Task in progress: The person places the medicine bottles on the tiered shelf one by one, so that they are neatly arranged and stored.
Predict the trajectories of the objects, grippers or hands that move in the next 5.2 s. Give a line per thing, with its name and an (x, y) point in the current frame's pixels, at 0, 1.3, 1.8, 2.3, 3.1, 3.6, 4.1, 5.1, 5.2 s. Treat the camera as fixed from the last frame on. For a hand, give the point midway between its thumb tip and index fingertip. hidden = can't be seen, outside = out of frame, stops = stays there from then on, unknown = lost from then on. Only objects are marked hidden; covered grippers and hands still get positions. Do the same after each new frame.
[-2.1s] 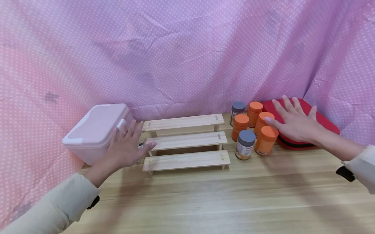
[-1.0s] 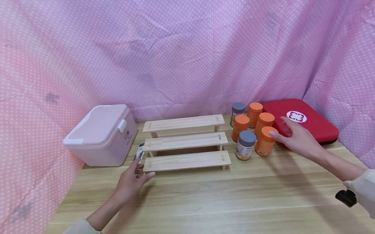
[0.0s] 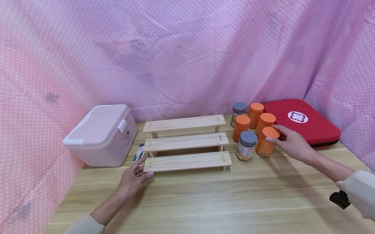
orange medicine bottle: (267, 142) (276, 131) (270, 98) (208, 92) (170, 109) (169, 112) stops
right hand: (270, 134) (279, 124) (273, 90) (206, 82) (164, 101) (161, 105) (176, 96) (249, 134) (249, 136)

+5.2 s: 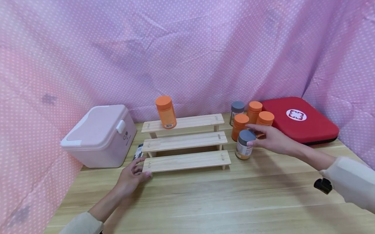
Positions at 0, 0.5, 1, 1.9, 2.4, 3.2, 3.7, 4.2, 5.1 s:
gray-lidded medicine bottle with white label: (245, 145) (246, 144) (246, 144) (250, 135) (241, 106) (199, 106) (197, 109) stops
right hand: (247, 135) (247, 137) (246, 137) (251, 127) (241, 98) (195, 97) (192, 99) (199, 96) (261, 107)

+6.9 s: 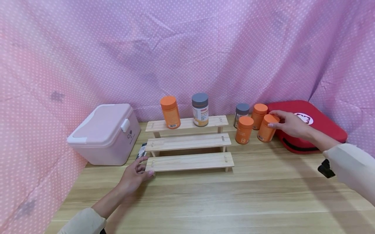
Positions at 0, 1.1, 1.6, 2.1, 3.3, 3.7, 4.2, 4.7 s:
orange medicine bottle: (268, 128) (268, 125) (240, 126) (199, 125) (175, 132) stops
right hand: (269, 119) (272, 115) (241, 116) (197, 116) (167, 124) (167, 124) (168, 123) (205, 124)

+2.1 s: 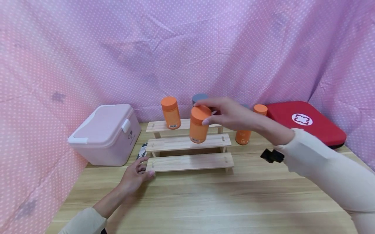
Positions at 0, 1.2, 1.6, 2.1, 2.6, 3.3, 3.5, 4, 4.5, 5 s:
orange medicine bottle: (200, 125) (176, 133) stops
orange medicine bottle: (243, 136) (243, 136) (243, 136) (243, 136) (243, 136) (243, 136) (243, 136) (243, 136) (245, 128) (246, 128)
right hand: (198, 116) (168, 124) (168, 124) (169, 123) (206, 124) (252, 120) (256, 119) (245, 122) stops

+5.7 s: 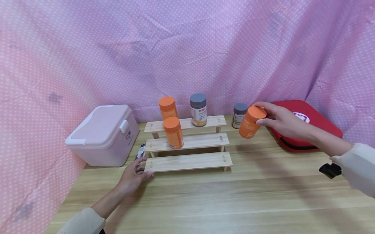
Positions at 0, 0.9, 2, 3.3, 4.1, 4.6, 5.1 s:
orange medicine bottle: (252, 122) (220, 129) (202, 130) stops
right hand: (253, 115) (221, 121) (199, 123) (212, 121) (256, 100) (258, 99) (256, 104)

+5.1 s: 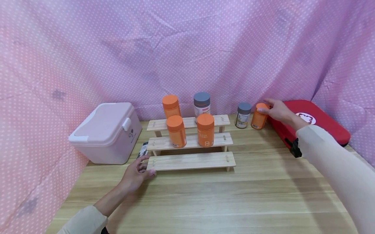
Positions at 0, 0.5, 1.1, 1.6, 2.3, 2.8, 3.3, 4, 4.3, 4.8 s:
orange medicine bottle: (260, 116) (260, 116) (269, 127) (263, 135) (239, 147) (210, 149) (188, 149) (178, 154) stops
right hand: (261, 104) (260, 107) (270, 118) (265, 126) (240, 136) (208, 140) (182, 147) (169, 151) stops

